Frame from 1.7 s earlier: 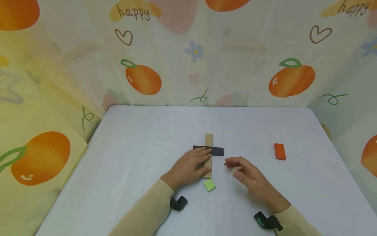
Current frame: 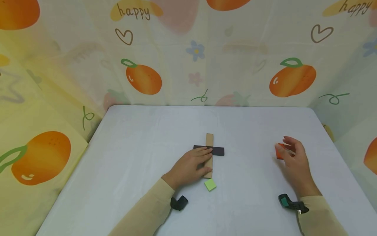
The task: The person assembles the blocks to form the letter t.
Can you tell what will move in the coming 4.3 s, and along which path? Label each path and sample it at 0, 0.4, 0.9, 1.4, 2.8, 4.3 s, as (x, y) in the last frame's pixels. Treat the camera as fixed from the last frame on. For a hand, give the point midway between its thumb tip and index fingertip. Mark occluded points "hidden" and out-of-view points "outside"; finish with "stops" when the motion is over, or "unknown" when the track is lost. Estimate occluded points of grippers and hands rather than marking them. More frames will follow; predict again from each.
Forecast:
orange rectangular block: (280, 151) (281, 151) (280, 151) (277, 149) (245, 168) hidden
right hand: (278, 140) (275, 144) (274, 147) (270, 147) (236, 168) unknown

